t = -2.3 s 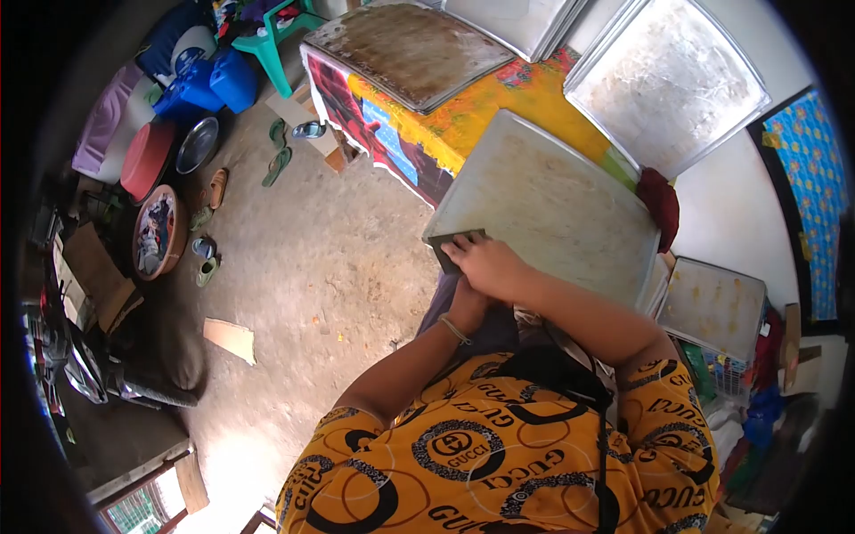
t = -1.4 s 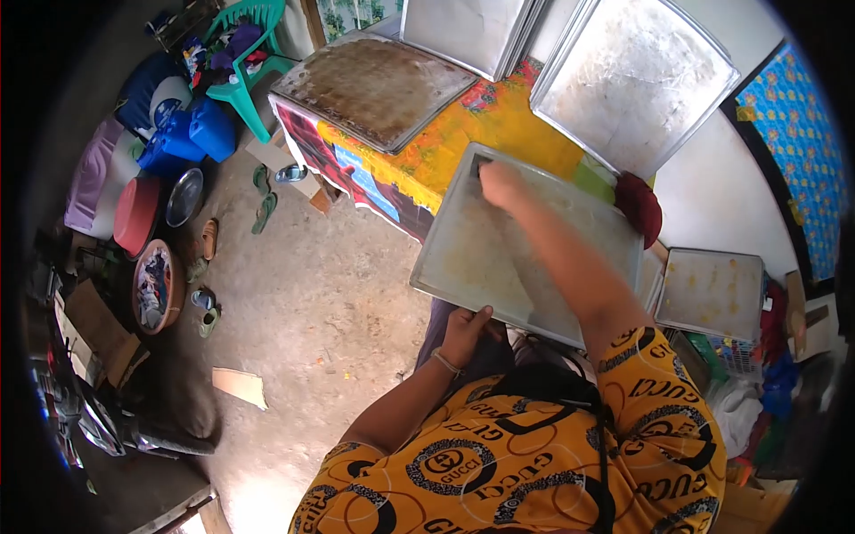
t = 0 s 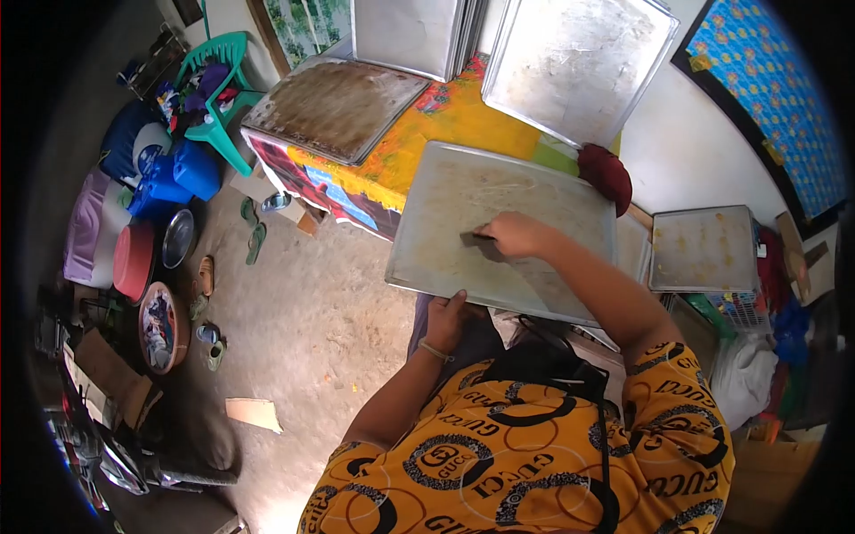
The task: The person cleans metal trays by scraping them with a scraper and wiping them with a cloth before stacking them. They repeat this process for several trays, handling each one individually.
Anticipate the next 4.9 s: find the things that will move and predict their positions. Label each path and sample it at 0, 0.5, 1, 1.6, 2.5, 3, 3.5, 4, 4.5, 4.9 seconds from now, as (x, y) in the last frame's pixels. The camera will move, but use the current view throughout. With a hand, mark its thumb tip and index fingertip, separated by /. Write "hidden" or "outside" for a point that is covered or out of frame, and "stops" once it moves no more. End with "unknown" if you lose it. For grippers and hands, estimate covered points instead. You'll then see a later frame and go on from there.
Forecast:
silver metal baking tray: (505, 230) (507, 226) (509, 228) (506, 232) (494, 221) (493, 223) (491, 223) (490, 226) (491, 229) (491, 217)
dark flat scraper: (478, 242) (494, 248) (486, 234) (586, 297) (602, 299) stops
dark red cloth: (605, 175) (605, 175) (605, 175) (605, 175) (605, 175) (600, 171) (584, 226) (523, 178) (453, 156) (416, 231)
left hand: (464, 291)/(472, 288) (470, 294)/(479, 289) (470, 294)/(477, 287) (464, 288)/(472, 281) (406, 348)/(389, 312) (485, 301)/(517, 274) (505, 286)/(536, 269) (508, 287)/(534, 267) (511, 291)/(526, 272) (518, 279)/(526, 263)
right hand: (499, 237)/(482, 231) (503, 258)/(504, 242) (500, 244)/(490, 230) (597, 295)/(590, 274) (634, 289)/(634, 288) (609, 176)/(620, 156) (578, 213)/(610, 195) (486, 165)/(519, 142) (419, 153)/(432, 128) (400, 264)/(387, 240)

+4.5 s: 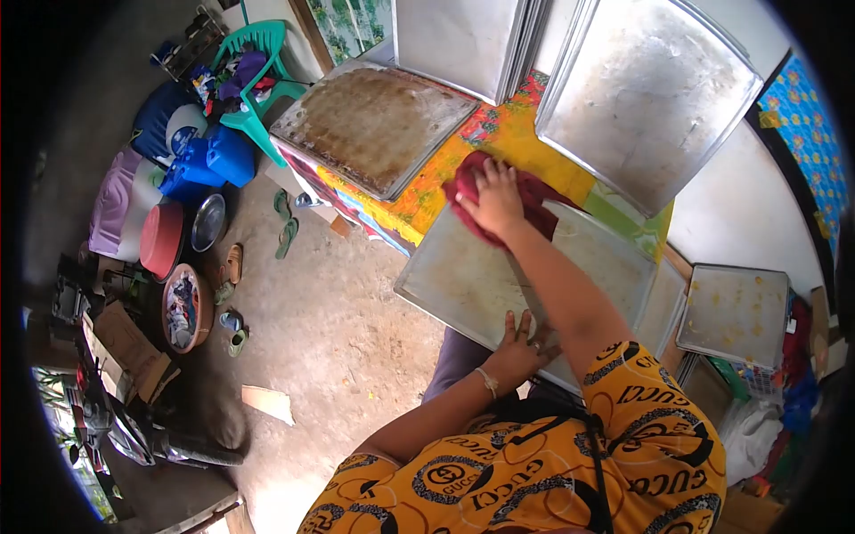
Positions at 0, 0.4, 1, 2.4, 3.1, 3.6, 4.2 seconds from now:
silver metal baking tray: (528, 278) (530, 266) (533, 267) (531, 271) (545, 260) (539, 261) (538, 264)
dark red cloth: (497, 200) (448, 286) (608, 314) (579, 219) (492, 308) (641, 402) (691, 361)
left hand: (535, 364)/(554, 346) (544, 355)/(556, 338) (528, 355)/(563, 343) (445, 305)/(469, 302) (424, 291)/(458, 285) (446, 288)/(462, 292) (520, 375)/(549, 338)
right hand: (459, 198)/(477, 168) (426, 327)/(415, 298) (608, 336)/(611, 314) (589, 191)/(611, 173) (480, 336)/(462, 316) (640, 412)/(636, 401) (707, 363)/(715, 344)

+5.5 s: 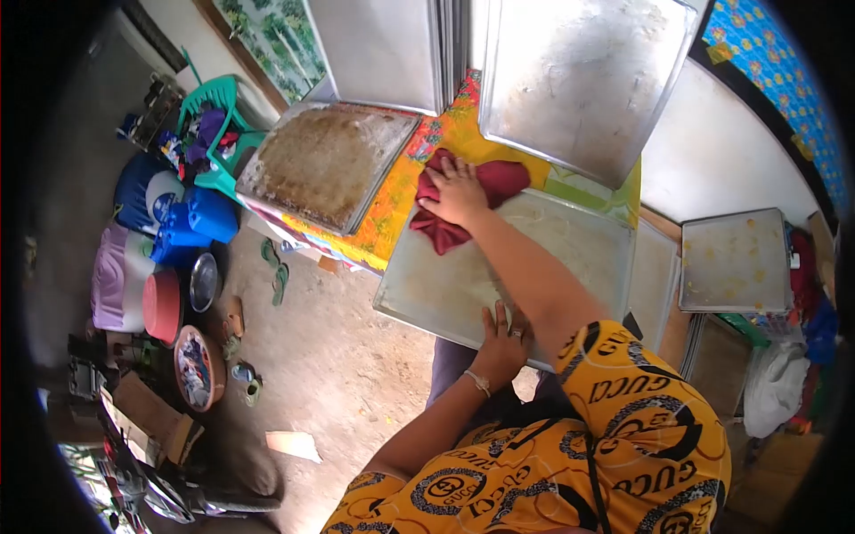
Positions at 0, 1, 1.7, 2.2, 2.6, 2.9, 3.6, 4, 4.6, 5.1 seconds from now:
silver metal baking tray: (508, 274) (512, 263) (506, 269) (504, 260) (509, 256) (516, 254) (516, 261) (516, 260) (479, 108) (367, 75)
dark red cloth: (461, 198) (602, 359) (616, 285) (502, 224) (404, 300) (466, 344) (693, 387) (677, 393) (711, 394) (538, 507)
left hand: (520, 344)/(528, 319) (513, 347)/(534, 313) (377, 301)/(373, 291) (380, 293)/(391, 287) (353, 287)/(387, 277) (383, 288)/(392, 291) (441, 390)/(419, 367) (522, 377)/(554, 346) (478, 262)/(476, 230) outside
right hand: (426, 202)/(433, 167) (603, 358)/(610, 329) (638, 267)/(649, 250) (479, 233)/(506, 185) (396, 318)/(386, 271) (472, 362)/(451, 344) (696, 381)/(700, 371) (688, 386)/(697, 370) (729, 392)/(735, 374) (473, 496)/outside

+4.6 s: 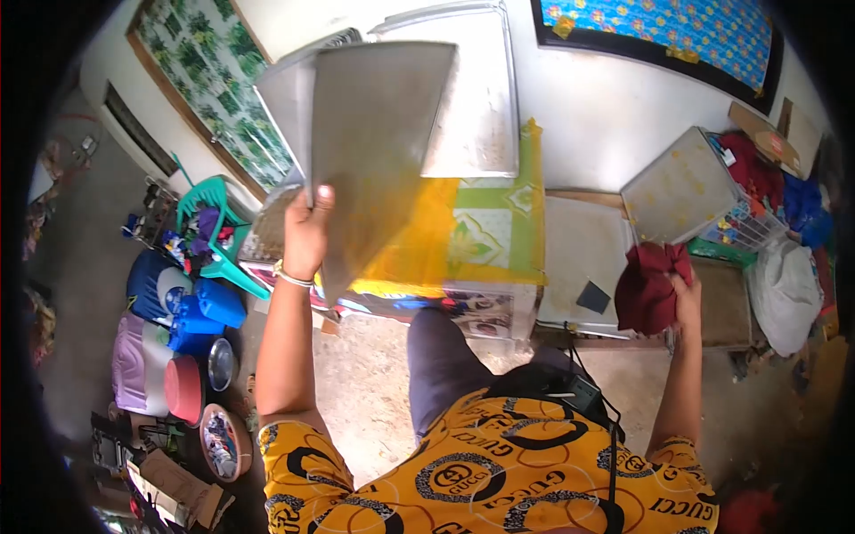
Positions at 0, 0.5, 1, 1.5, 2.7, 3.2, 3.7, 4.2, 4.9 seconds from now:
silver metal baking tray: (371, 150) (289, 145) (306, 177) (282, 226) (289, 224) (340, 218) (346, 222) (348, 255) (355, 272)
dark red cloth: (651, 286) (367, 253) (284, 242) (417, 193) (543, 165) (441, 213) (354, 291) (387, 339) (398, 334)
left hand: (333, 193)/(339, 188) (224, 287)/(258, 277) (248, 337)/(247, 295) (204, 342)/(226, 336) (193, 319)/(204, 286) (271, 283)/(295, 276) (258, 310)/(267, 278) (274, 284)/(268, 262) (290, 275)/(275, 252)
right hand: (668, 274)/(668, 257) (340, 304)/(280, 266) (241, 344)/(176, 280) (385, 154)/(395, 109) (531, 150)/(530, 121) (366, 218)/(356, 160) (303, 341)/(251, 312) (383, 379)/(343, 371) (405, 372)/(369, 358)

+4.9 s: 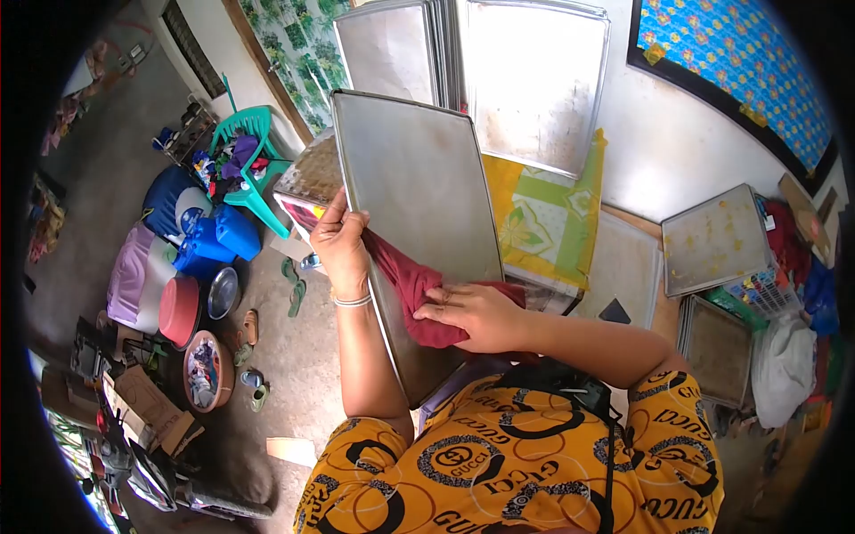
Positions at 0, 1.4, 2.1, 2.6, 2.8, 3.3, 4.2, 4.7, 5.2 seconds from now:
silver metal baking tray: (421, 227) (519, 93) (531, 78) (538, 84) stops
dark flat scraper: (615, 314) (615, 314) (615, 314) (615, 314) (615, 314) (615, 314) (615, 311) (636, 327) (633, 331)
dark red cloth: (438, 302) (543, 261) stops
left hand: (358, 212)/(345, 184) (426, 192)/(416, 183) (461, 123)/(457, 123) (485, 138)/(468, 120) (488, 138)/(470, 123) (472, 205)/(465, 191) (486, 224)/(478, 211) stops
right hand: (453, 341)/(423, 319) (615, 157)/(608, 173) (589, 122)/(592, 129) (586, 124)/(597, 128) (586, 129)/(594, 133) (635, 257)/(641, 263) (611, 322)/(630, 306) (643, 325)/(643, 328) (647, 336)/(645, 335)

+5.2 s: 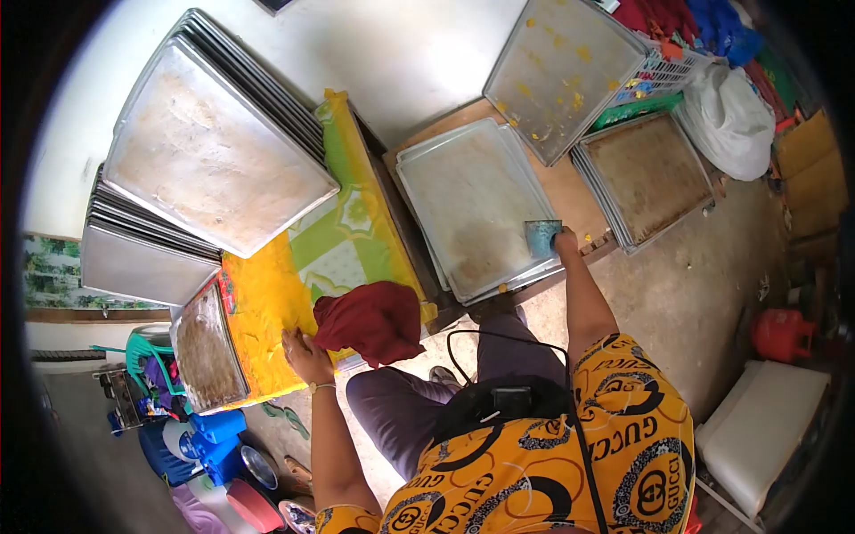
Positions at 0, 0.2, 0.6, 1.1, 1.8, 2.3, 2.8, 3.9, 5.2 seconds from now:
dark flat scraper: (541, 238) (547, 239) (550, 241) (557, 255) (590, 308) hidden hidden (501, 337) (416, 285)
dark red cloth: (371, 322) (371, 322) (371, 322) (371, 322) (371, 322) (371, 322) hidden (410, 307) (220, 408)
silver metal baking tray: (473, 208) (474, 210) (475, 210) (455, 214) (461, 295) (485, 517) (342, 369) (341, 312) (322, 342)
left hand: (306, 335)/(295, 328) (304, 336)/(292, 329) (305, 336)/(294, 329) (304, 337)/(295, 329) (298, 342)/(292, 335) (329, 280)/(329, 253) (267, 417)/(272, 402) (280, 397)/(288, 388) (293, 390)/(246, 372)
right hand: (559, 232)/(557, 230) (561, 224)/(561, 226) (556, 232)/(559, 238) (529, 240)/(537, 244) (565, 270)/(577, 260) unknown

